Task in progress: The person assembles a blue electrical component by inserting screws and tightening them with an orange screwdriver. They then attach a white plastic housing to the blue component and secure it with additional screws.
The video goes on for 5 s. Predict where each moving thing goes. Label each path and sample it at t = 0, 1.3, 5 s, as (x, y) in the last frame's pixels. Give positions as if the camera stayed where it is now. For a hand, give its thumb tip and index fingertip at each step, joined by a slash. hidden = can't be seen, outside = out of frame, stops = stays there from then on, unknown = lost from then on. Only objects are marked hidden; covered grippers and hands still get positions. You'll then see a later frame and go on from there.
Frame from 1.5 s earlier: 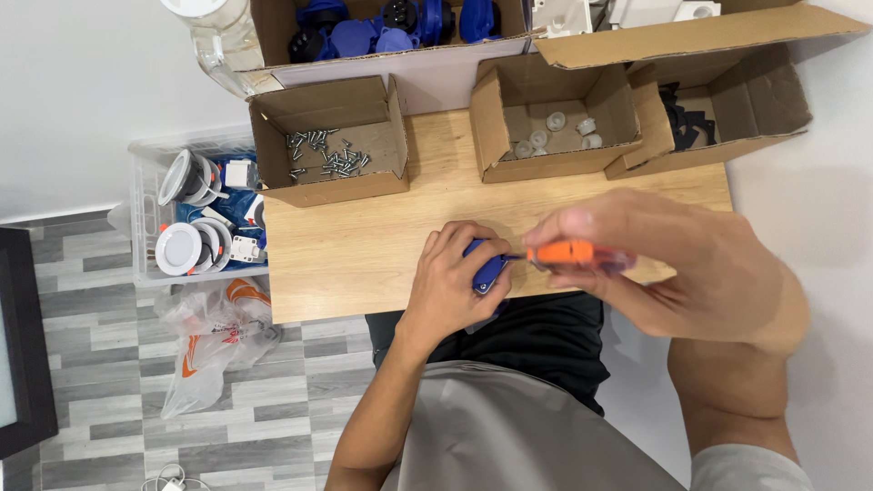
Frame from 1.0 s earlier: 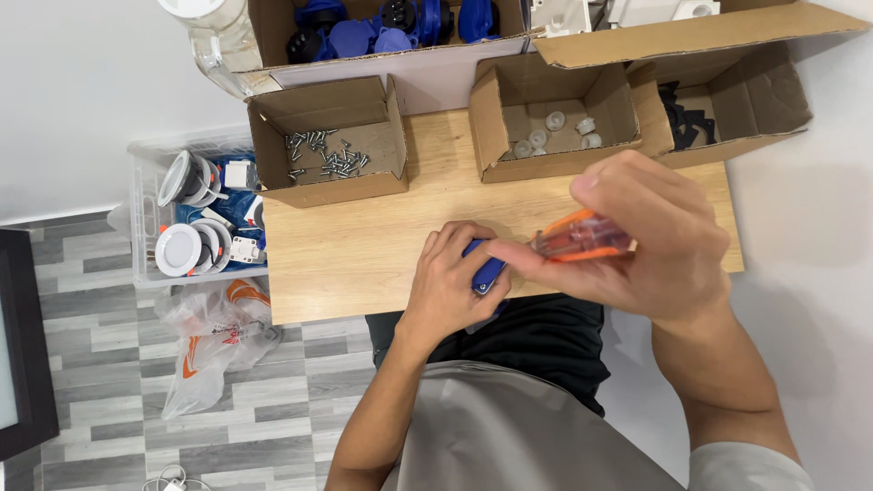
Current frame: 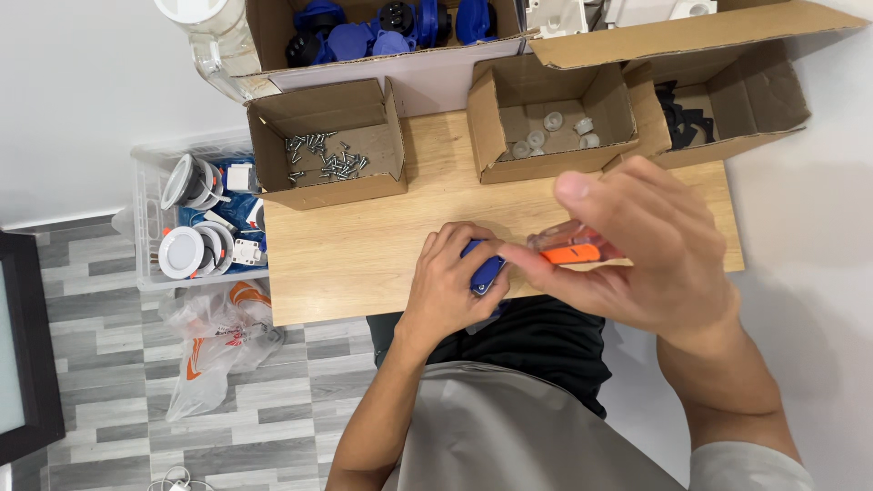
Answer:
orange screwdriver: (559, 247) (551, 258) (630, 350)
right hand: (502, 250)/(563, 186) (518, 282)/(553, 208) (698, 395)/(684, 403)

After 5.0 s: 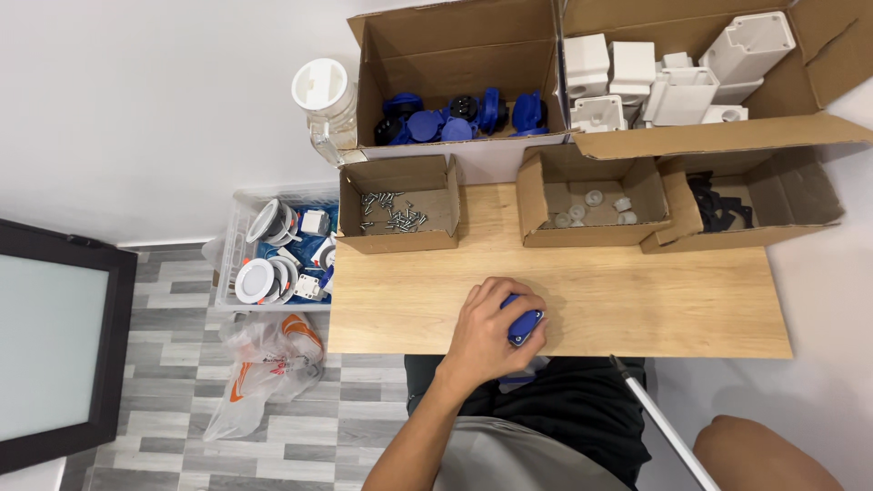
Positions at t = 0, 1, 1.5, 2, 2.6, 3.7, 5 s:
orange screwdriver: (668, 430) (766, 477) (578, 344) (600, 381) (587, 361) (595, 332) (591, 311)
assembled blue socket with white housing: (521, 321) (509, 317) (515, 332) (519, 353) (522, 353) (533, 320) (532, 299)
left hand: (544, 320)/(542, 309) (525, 345)/(520, 294) (536, 384)/(518, 298) (521, 400)/(511, 318) (524, 392)/(525, 355) (520, 339)/(504, 295) (532, 334)/(509, 264)
right hand: (744, 490)/outside (737, 486)/(757, 484) (554, 332)/(541, 302) (542, 383)/(560, 314) (552, 369)/(547, 310) (564, 346)/(562, 285) (560, 332)/(549, 264)

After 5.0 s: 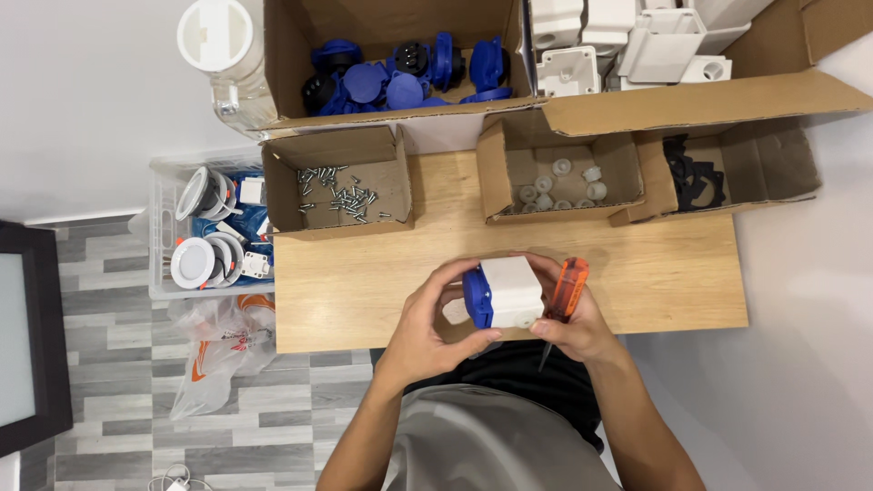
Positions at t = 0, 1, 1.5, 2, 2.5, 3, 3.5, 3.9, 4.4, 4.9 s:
orange screwdriver: (563, 300) (565, 287) (527, 275) (528, 272) (518, 281) (524, 281) (554, 261) stops
assembled blue socket with white housing: (502, 293) (349, 312) (158, 277) (263, 237) hidden hidden hidden hidden hidden hidden
blue socket with black core: hidden hidden hidden hidden hidden hidden hidden hidden (486, 73) (421, 203)
left hand: (503, 337)/(475, 258) (365, 343)/(320, 295) (131, 295)/(154, 257) (239, 230)/(250, 227) (167, 187)/(166, 177) (369, 82)/(363, 41) (485, 102)/(451, 52) (449, 90)/(458, 56) (475, 95)/(491, 47) (459, 230)/(438, 149)
right hand: (532, 327)/(519, 248) (548, 293)/(552, 263) (512, 285)/(504, 269) (510, 288)/(505, 266) (508, 294)/(499, 274) (514, 301)/(501, 276) (512, 303)/(500, 282) (512, 302)/(502, 281) (518, 300)/(508, 279) (540, 284)/(526, 264)

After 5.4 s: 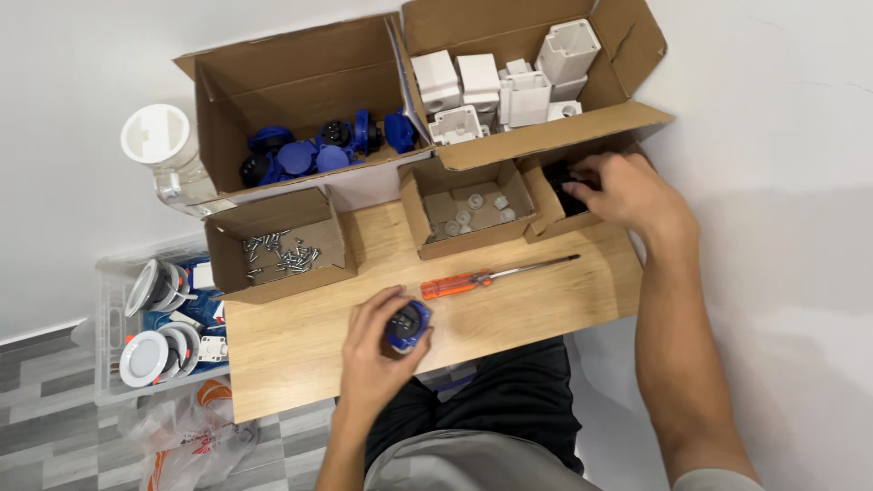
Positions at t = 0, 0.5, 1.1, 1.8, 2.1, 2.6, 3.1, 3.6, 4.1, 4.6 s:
blue socket with black core: (405, 325) (419, 335) (419, 335) (405, 329) stops
black rubber gasket: hidden hidden (588, 185) (472, 345) (447, 334) (411, 319) stops
left hand: (431, 332)/(407, 297) (447, 339)/(422, 310) (455, 348)/(418, 311) (413, 360)/(381, 317) (417, 355)/(395, 312) (400, 335)/(395, 322) (396, 336)/(401, 329) (397, 337)/(399, 331) (401, 341)/(405, 336) (401, 342)/(402, 343)
right hand: (567, 184)/(580, 177) (583, 191)/(584, 176) (588, 171)/(594, 167) (486, 349)/(487, 324) (465, 335)/(463, 325) (434, 322)/(426, 323) (431, 326)/(422, 327) (430, 327)/(423, 323) (431, 326)/(425, 324) (436, 330)/(427, 334)

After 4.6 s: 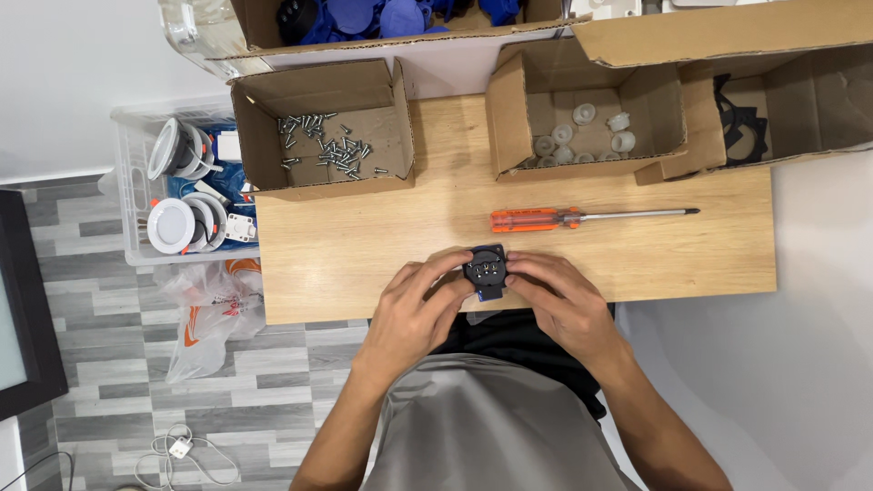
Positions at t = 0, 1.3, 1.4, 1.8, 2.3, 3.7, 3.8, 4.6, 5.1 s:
blue socket with black core: (486, 270) (487, 271) (484, 270) (481, 266) (480, 273) (465, 276) (456, 279) (445, 265) (432, 255)
black rubber gasket: (486, 267) (487, 271) (484, 270) (481, 266) (480, 271) (468, 272) (460, 276) (442, 265) (427, 254)
white plastic housing: outside outside outside outside outside (729, 84) (660, 170) (525, 269) (525, 271)
left hand: (471, 285)/(473, 285) (486, 301)/(477, 283) (485, 298)/(476, 274) (483, 295)/(472, 253) (480, 302)/(475, 253) (475, 300)/(459, 250) (470, 302)/(448, 248) (469, 305)/(433, 230) (455, 300)/(429, 206)
right hand: (514, 277)/(502, 279) (506, 300)/(497, 292) (508, 296)/(497, 290) (503, 292)/(493, 289) (537, 270)/(530, 255) (697, 130)/(779, 124) (644, 207)/(711, 190) (520, 296)/(542, 250) (518, 299)/(539, 245)

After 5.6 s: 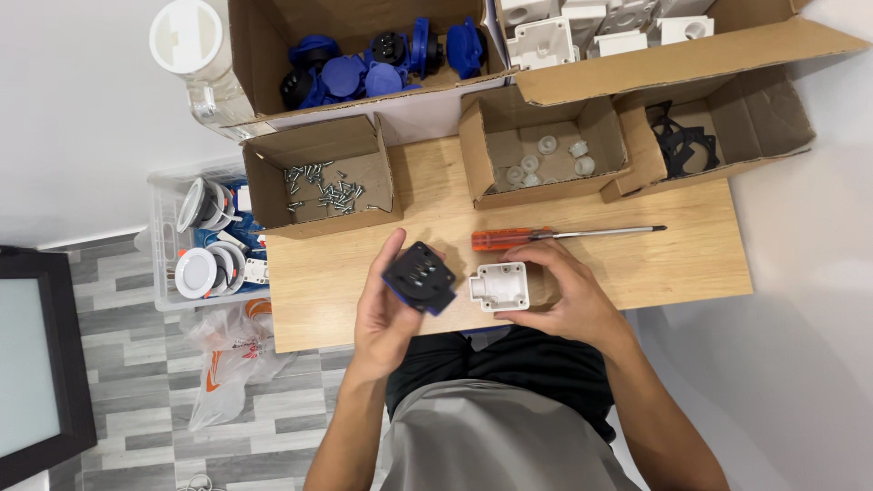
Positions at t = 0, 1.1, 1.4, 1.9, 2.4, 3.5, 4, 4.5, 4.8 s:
blue socket with black core: (420, 278) (498, 286) (500, 286) (498, 282) (499, 285) (462, 282) (465, 289) (477, 296) (479, 294)
white plastic housing: (501, 286) (497, 291) (499, 292) (498, 288) (499, 289) (461, 287) (464, 292) (474, 298) (474, 296)
small translucent white cap: hidden hidden hidden hidden hidden hidden (534, 151) (538, 282) (525, 292)
left hand: (422, 311)/(400, 235) (506, 310)/(504, 267) (509, 310)/(506, 267) (512, 306)/(505, 272) (509, 307)/(503, 278) (486, 322)/(447, 288) (477, 317)/(475, 276) (494, 321)/(477, 278) (493, 317)/(473, 278)
right hand: (500, 313)/(510, 257) (502, 311)/(509, 254) (501, 312)/(508, 254) (500, 306)/(508, 252) (516, 314)/(516, 247) (559, 157)/(537, 150) (545, 156)/(531, 158) (534, 295)/(537, 273) (525, 307)/(519, 288)

